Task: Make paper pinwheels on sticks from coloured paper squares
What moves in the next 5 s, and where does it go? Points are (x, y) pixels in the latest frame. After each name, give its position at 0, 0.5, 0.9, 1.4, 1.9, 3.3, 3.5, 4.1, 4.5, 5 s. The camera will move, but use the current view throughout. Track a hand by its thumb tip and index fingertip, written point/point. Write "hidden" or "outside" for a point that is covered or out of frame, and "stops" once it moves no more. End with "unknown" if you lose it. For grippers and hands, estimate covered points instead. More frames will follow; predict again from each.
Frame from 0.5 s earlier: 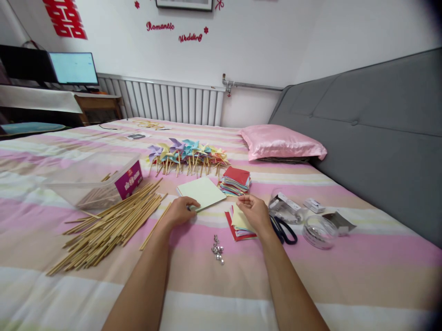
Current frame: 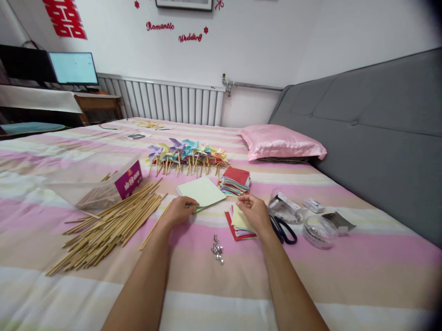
pale green paper square: (202, 192) (194, 187) (212, 181) (234, 185) (233, 182) (217, 193) (228, 187) (261, 174) (259, 173) (248, 176)
left hand: (194, 208)/(200, 206) (191, 193)/(191, 192) (202, 188)/(200, 190) (226, 202)/(223, 203) (206, 187)/(191, 170) (211, 192)/(212, 196) (206, 189)/(210, 197) (193, 195)/(195, 195) (200, 196)/(197, 193) (201, 201)/(186, 189)
right hand: (237, 201)/(238, 200) (236, 200)/(237, 199) (231, 190)/(224, 193) (230, 188)/(230, 185) (244, 196)/(241, 194) (230, 198)/(228, 195) unknown

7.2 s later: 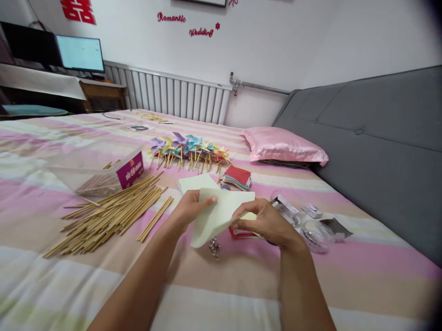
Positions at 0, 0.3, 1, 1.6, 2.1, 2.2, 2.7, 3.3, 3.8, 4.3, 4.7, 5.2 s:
pale green paper square: (220, 211) (220, 213) (219, 233) (236, 192) (236, 189) (236, 189) (231, 192) (222, 197) (216, 191) (215, 188) stops
left hand: (220, 199)/(218, 201) (227, 204)/(228, 209) (228, 219)/(226, 223) (223, 204)/(225, 187) (219, 194)/(220, 189) (219, 194)/(220, 189) (218, 201)/(218, 200) (224, 195)/(216, 206) (212, 188)/(210, 193) (209, 185)/(206, 191) (208, 183)/(204, 191) (206, 183)/(203, 190)
right hand: (232, 223)/(231, 224) (229, 211)/(232, 213) (229, 220)/(235, 222) (253, 188)/(254, 195) (254, 185)/(255, 194) (254, 185)/(255, 194) (246, 188)/(248, 196) (233, 194)/(237, 202) (238, 197)/(244, 198) (246, 190)/(251, 195) (248, 189)/(254, 193) (251, 188)/(265, 185)

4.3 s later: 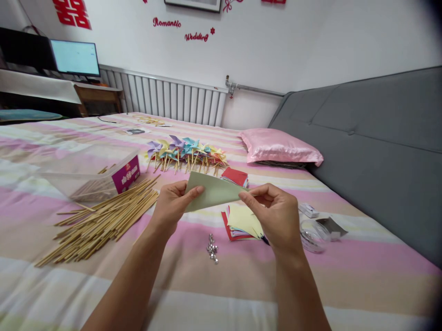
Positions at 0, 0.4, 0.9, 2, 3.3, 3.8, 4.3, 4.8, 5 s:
pale green paper square: (211, 191) (210, 190) (210, 190) (221, 192) (227, 194) (227, 194) (223, 191) (220, 188) (218, 186)
left hand: (205, 188)/(202, 194) (203, 187)/(200, 194) (202, 186)/(199, 194) (215, 189)/(217, 191) (223, 198)/(222, 200) (222, 196)/(221, 198) (218, 193)/(217, 196) (215, 190)/(215, 191) (213, 189)/(211, 190)
right hand: (241, 192)/(247, 197) (243, 192)/(249, 195) (246, 190)/(259, 187) (234, 191)/(234, 192) (244, 185)/(241, 191) (238, 190)/(238, 191) (230, 197)/(232, 189) (223, 205)/(225, 194) (221, 208)/(222, 198)

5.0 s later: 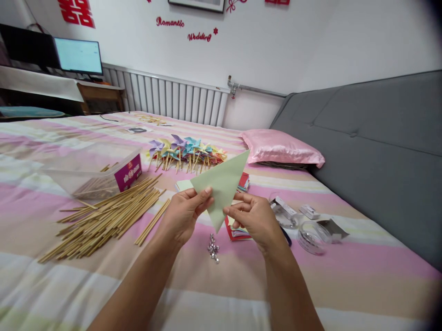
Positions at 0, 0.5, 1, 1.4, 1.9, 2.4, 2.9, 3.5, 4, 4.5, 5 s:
pale green paper square: (220, 186) (216, 197) (230, 221) (240, 198) (240, 199) (236, 195) (236, 195) (238, 196) (247, 193) (235, 191) (229, 197)
left hand: (216, 189)/(213, 189) (214, 197)/(209, 206) (224, 216)/(219, 226) (219, 192)/(214, 195) (218, 188)/(217, 195) (227, 194)/(225, 198) (226, 196)/(223, 203) (210, 188)/(213, 194) (178, 171)/(182, 174) (249, 217)/(248, 230) (187, 175)/(188, 176)
right hand: (223, 208)/(224, 198) (238, 202)/(253, 175) (236, 209)/(230, 213) (251, 187)/(249, 185) (248, 186)/(247, 185) (253, 186)/(251, 185) (256, 185)/(255, 185) (255, 186)/(256, 187) (264, 182)/(266, 186) (252, 183)/(253, 189) (247, 186)/(247, 189)

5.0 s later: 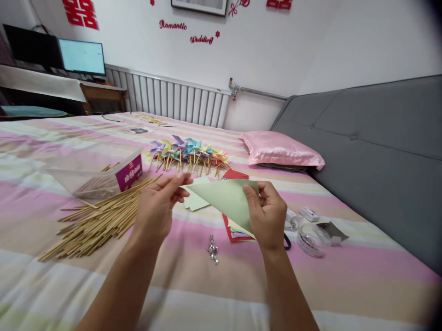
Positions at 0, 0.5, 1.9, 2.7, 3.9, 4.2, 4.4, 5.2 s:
pale green paper square: (229, 198) (228, 195) (226, 200) (217, 218) (210, 239) (211, 233) (224, 203) (225, 205)
left hand: (188, 176)/(189, 177) (222, 194)/(219, 204) (208, 185)/(214, 192) (205, 202)/(210, 195) (209, 204)/(210, 207) (208, 202)/(213, 202) (200, 190)/(205, 177) (199, 202)/(199, 185)
right hand: (247, 187)/(247, 191) (243, 188)/(245, 188) (231, 213)/(226, 198) (225, 211)/(222, 191) (234, 238)/(228, 233) (237, 225)/(232, 225) (244, 207)/(241, 204) (249, 208)/(244, 205)

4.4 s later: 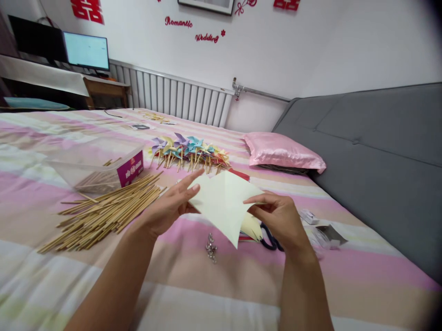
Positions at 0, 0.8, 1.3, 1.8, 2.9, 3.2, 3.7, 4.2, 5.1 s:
pale green paper square: (225, 201) (226, 203) (225, 203) (224, 191) (213, 174) (202, 175) (190, 180) (211, 189) (215, 194)
left hand: (202, 187)/(207, 175) (200, 200)/(200, 182) (200, 200)/(201, 189) (195, 196)/(197, 191) (202, 181)/(202, 176) (204, 181)/(201, 169) (198, 178)/(195, 176) (223, 193)/(220, 189) (224, 197)/(224, 192)
right hand: (245, 206)/(243, 204) (251, 207)/(246, 204) (252, 207)/(245, 203) (250, 203)/(250, 203) (232, 192)/(241, 203) (218, 196)/(225, 208) (205, 206)/(212, 205) (238, 190)/(239, 183) (236, 193)/(237, 196)

